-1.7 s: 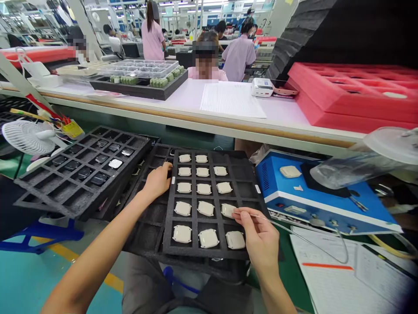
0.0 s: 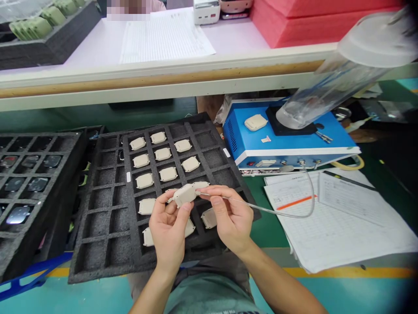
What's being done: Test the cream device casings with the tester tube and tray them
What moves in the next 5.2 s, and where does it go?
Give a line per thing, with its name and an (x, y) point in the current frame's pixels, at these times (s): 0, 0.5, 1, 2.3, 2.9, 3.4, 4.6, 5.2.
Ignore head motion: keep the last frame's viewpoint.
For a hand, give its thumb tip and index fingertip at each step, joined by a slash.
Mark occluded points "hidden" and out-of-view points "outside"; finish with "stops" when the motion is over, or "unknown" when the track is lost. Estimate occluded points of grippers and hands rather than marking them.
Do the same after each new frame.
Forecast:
clear flexible tester tube: (282, 215) (282, 213) (283, 214) (284, 209) (286, 210) (287, 210) (313, 213) (301, 220)
black foam tray with white labels: (183, 183) (183, 183) (183, 183) (183, 183) (183, 183) (183, 183) (183, 179) (168, 162)
cream device casing: (185, 194) (185, 194) (185, 194) (187, 192) (186, 193) (187, 192) (174, 117) (174, 117)
left hand: (190, 202)/(176, 193) (190, 202)/(177, 192) (190, 202)/(178, 192) (191, 198)/(175, 188) (190, 199)/(175, 190) (191, 198)/(175, 188) (132, 199)/(126, 185) (141, 237)/(147, 234)
right hand: (213, 197)/(204, 194) (213, 197)/(204, 194) (214, 198)/(205, 195) (212, 193)/(202, 191) (213, 194)/(202, 191) (213, 193)/(202, 191) (248, 188)/(241, 185) (233, 186)/(225, 183)

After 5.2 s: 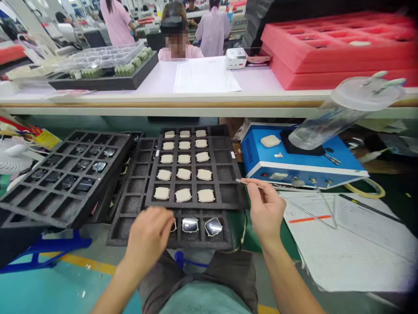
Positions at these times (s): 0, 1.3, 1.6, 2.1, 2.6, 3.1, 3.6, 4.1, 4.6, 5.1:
clear flexible tester tube: (307, 213) (287, 201) stops
cream device casing: (172, 225) (212, 174) stops
left hand: (171, 212)/(175, 212) (215, 180)/(207, 174) (215, 181)/(207, 175) (215, 181)/(207, 175) (216, 181)/(208, 176) (215, 179)/(205, 174) stops
right hand: (250, 182)/(243, 181) (231, 182)/(226, 178) (230, 183)/(225, 178) (231, 183)/(225, 178) (230, 183)/(224, 179) (231, 179)/(223, 176) stops

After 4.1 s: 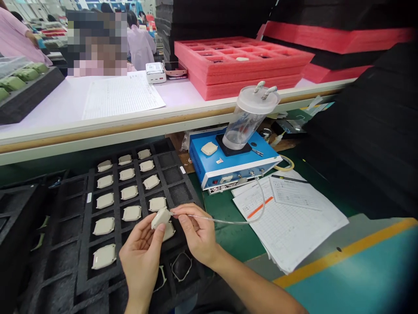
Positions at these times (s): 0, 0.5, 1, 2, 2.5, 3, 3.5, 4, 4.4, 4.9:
clear flexible tester tube: (239, 222) (240, 224) (239, 222) (239, 223) (239, 223) (239, 223) (239, 222) (262, 230) (262, 239) (250, 234)
cream device casing: (161, 218) (160, 220) (161, 219) (161, 219) (161, 219) (161, 219) (162, 217) (184, 220) (188, 230) (185, 231)
cream device casing: (160, 278) (160, 278) (160, 278) (160, 278) (160, 278) (160, 278) (160, 278) (157, 282) (155, 285) (151, 288)
left hand: (165, 222)/(155, 215) (166, 225)/(156, 217) (166, 224)/(156, 215) (166, 223)/(156, 215) (166, 223)/(157, 216) (167, 223)/(157, 215) (166, 222)/(156, 215) (181, 220)/(183, 214) (164, 276)/(167, 268) (142, 309)/(150, 282)
right hand: (181, 216)/(173, 215) (181, 218)/(173, 216) (181, 217)/(172, 215) (182, 218)/(173, 215) (182, 217)/(173, 215) (182, 217)/(173, 214) (182, 216)/(173, 213) (209, 208)/(200, 208) (204, 218)/(198, 218) (186, 235)/(181, 237)

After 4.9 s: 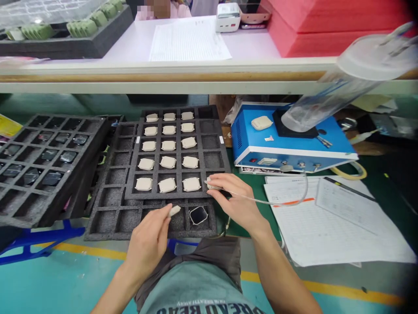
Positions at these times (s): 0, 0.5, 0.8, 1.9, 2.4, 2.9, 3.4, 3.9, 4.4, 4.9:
clear flexible tester tube: (278, 203) (276, 204) (282, 203) (269, 192) (270, 191) (272, 190) (274, 191) stops
cream device casing: (174, 210) (194, 170) (194, 169) (199, 169) stops
left hand: (166, 219)/(174, 206) (196, 170)/(190, 163) (196, 172)/(188, 164) (201, 176)/(198, 168) (201, 177)/(198, 167) stops
right hand: (211, 187)/(206, 186) (213, 186)/(207, 188) (223, 177)/(216, 176) (213, 173)/(208, 173) (213, 173)/(208, 173) (211, 170)/(207, 170) stops

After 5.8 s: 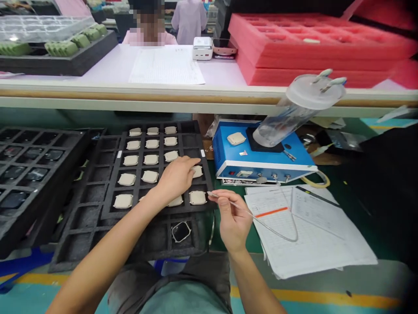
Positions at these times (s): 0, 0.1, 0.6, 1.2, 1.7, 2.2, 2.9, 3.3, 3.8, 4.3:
clear flexible tester tube: (274, 233) (277, 233) (278, 235) (257, 216) (249, 212) (249, 211) (249, 210) (250, 207) stops
cream device casing: (181, 231) (181, 231) (181, 231) (178, 198) (184, 190) stops
left hand: (191, 168)/(200, 162) (189, 181)/(195, 175) (194, 199)/(199, 192) (175, 203)/(176, 192) (186, 194)/(183, 186) stops
right hand: (222, 197)/(216, 198) (221, 197)/(217, 198) (227, 198)/(222, 198) (206, 191)/(196, 189) (201, 191)/(194, 188) (200, 191)/(194, 188) (200, 191)/(193, 189) (199, 188)/(192, 186) stops

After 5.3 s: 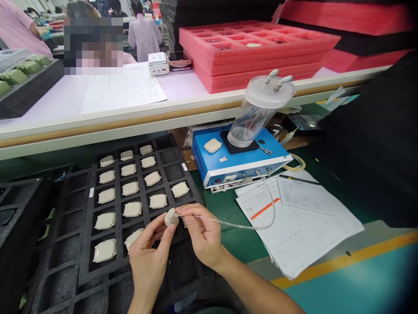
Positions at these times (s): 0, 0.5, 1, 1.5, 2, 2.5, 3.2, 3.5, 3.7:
clear flexible tester tube: (246, 227) (249, 228) (251, 226) (249, 226) (258, 228) (258, 232) (246, 230) (241, 231) (242, 230)
cream device casing: (171, 218) (171, 219) (171, 218) (170, 217) (174, 224) (172, 228) (171, 220) stops
left hand: (174, 224)/(168, 214) (174, 225)/(168, 213) (175, 225)/(166, 213) (176, 223)/(165, 213) (180, 229)/(168, 217) (177, 234)/(170, 220) (172, 227)/(167, 216) stops

